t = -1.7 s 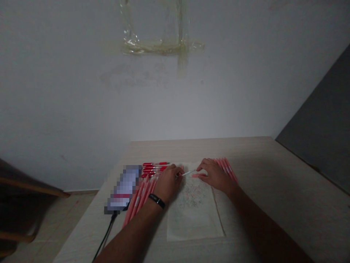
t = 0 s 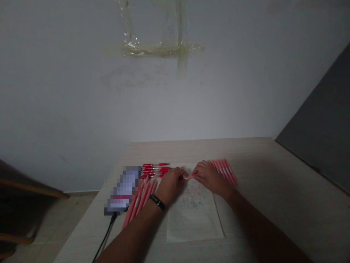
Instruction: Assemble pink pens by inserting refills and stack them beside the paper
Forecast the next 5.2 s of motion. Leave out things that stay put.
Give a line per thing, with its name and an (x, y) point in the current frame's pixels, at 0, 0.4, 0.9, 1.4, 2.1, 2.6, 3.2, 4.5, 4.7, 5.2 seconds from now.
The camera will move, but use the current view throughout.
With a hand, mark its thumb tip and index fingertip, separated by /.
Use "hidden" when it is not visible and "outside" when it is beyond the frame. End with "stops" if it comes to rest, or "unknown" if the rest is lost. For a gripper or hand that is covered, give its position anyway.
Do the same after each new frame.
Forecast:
pink pen: (191, 177) (191, 177) (191, 178) (193, 172) (194, 173) (194, 173) (194, 172) (183, 168) stops
white pen refill: hidden hidden hidden (187, 170) (187, 173) (187, 173) (186, 172) (191, 162) stops
left hand: (183, 180)/(188, 178) (185, 181)/(190, 175) (186, 180)/(190, 173) (180, 167)/(181, 168) (181, 172)/(181, 175) (181, 172)/(181, 176) (182, 172)/(182, 171) (179, 173)/(180, 172) (179, 173)/(179, 173) (176, 173)/(177, 172)
right hand: (193, 178)/(194, 177) (192, 179)/(193, 179) (192, 180)/(192, 179) (197, 173)/(195, 173) (195, 174)/(194, 174) (196, 174)/(194, 174) (196, 174)/(194, 175) (202, 166)/(199, 166) stops

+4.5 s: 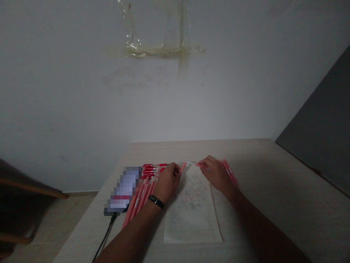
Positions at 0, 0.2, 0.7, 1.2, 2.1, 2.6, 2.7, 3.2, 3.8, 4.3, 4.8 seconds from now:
pink pen: (183, 168) (183, 168) (182, 166) (187, 168) (189, 173) stops
right hand: (202, 167)/(199, 167) (203, 167)/(200, 166) (204, 166)/(201, 165) (203, 166)/(199, 165) (199, 170)/(195, 167) (200, 168)/(201, 171) (200, 168)/(200, 171) (200, 168)/(201, 173) (200, 168)/(199, 169) (200, 167)/(204, 177) (199, 169)/(201, 172)

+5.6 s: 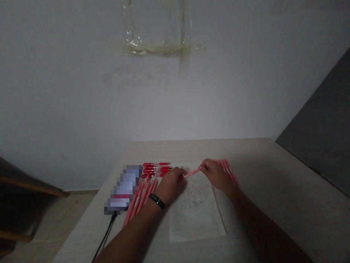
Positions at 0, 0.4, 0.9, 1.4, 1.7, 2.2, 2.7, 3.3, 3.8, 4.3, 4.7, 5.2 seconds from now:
pink pen: (192, 172) (193, 172) (192, 170) (192, 170) (192, 169) (192, 172) (191, 171) (191, 172) (191, 170) (191, 172) (192, 170) (181, 167)
left hand: (183, 182)/(187, 177) (181, 184)/(188, 176) (184, 175)/(186, 174) (184, 176)/(186, 174) (184, 175)/(187, 174) (185, 176)/(189, 175) (186, 175)/(188, 175) (186, 177)/(188, 175) (184, 176)/(186, 175) (185, 177)/(188, 175) (185, 176)/(187, 176) (189, 171)/(188, 170)
right hand: (200, 167)/(203, 172) (200, 167)/(203, 172) (201, 165)/(202, 168) (201, 165)/(202, 167) (201, 165)/(201, 168) (197, 170)/(199, 172) (199, 167)/(200, 170) (198, 170)/(198, 172) (199, 168)/(200, 170) (198, 170)/(199, 172) (199, 167)/(199, 167) (196, 170)/(195, 168)

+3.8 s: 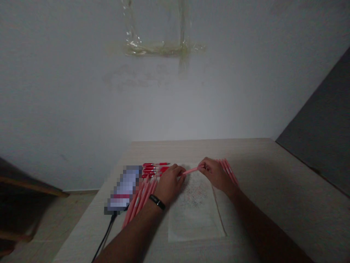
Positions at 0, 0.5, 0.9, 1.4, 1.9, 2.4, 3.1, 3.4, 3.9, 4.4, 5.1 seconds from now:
pink pen: (191, 170) (190, 173) (192, 170) (181, 167) (182, 169) (196, 167) (206, 163) (204, 163) (204, 161) (189, 166) (183, 161)
left hand: (184, 176)/(186, 175) (185, 177)/(188, 176) (185, 176)/(187, 176) (188, 171)/(188, 170) (190, 171)/(189, 167) (190, 173)/(188, 172) (187, 189)/(189, 178) (187, 189)/(189, 178) (189, 188)/(190, 178) (187, 168)/(190, 167) (177, 161)/(180, 160)
right hand: (199, 168)/(200, 170) (198, 170)/(199, 172) (199, 167)/(199, 167) (196, 170)/(195, 168) (194, 172)/(192, 172) (203, 163)/(198, 164) (204, 161)/(203, 165) (203, 162)/(202, 165) (206, 159)/(204, 162) (198, 166)/(195, 165) (202, 164)/(198, 161)

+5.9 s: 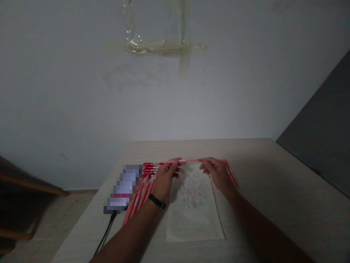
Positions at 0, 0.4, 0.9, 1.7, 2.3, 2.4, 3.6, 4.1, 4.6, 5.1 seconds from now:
pink pen: (184, 161) (183, 161) (184, 162) (185, 170) (219, 155) (227, 160) (236, 173) stops
left hand: (178, 161)/(181, 160) (178, 161)/(180, 160) (178, 161)/(181, 160) (186, 167)/(185, 174) (190, 183)/(191, 175) (190, 183)/(191, 176) (191, 183)/(192, 177) (191, 184)/(192, 177) (191, 184)/(192, 177) (177, 181)/(177, 179)
right hand: (205, 162)/(199, 162) (206, 161)/(200, 161) (205, 161)/(202, 161) (194, 175)/(192, 176) (223, 161)/(224, 161) (231, 163)/(231, 164) (238, 175)/(239, 176) (237, 173)/(238, 174) (238, 172)/(238, 173) (213, 169)/(215, 173)

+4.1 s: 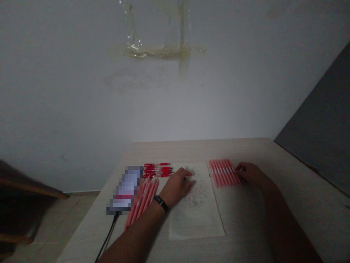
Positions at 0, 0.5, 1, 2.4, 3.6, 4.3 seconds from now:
left hand: (192, 183)/(193, 177) (192, 183)/(193, 177) (178, 181)/(178, 179) (163, 177)/(166, 179) (170, 162)/(171, 161) (185, 173)/(185, 174)
right hand: (237, 172)/(237, 173) (237, 171)/(237, 172) (213, 168)/(215, 173) (194, 177)/(196, 179) (194, 171)/(196, 176) (195, 168)/(195, 175)

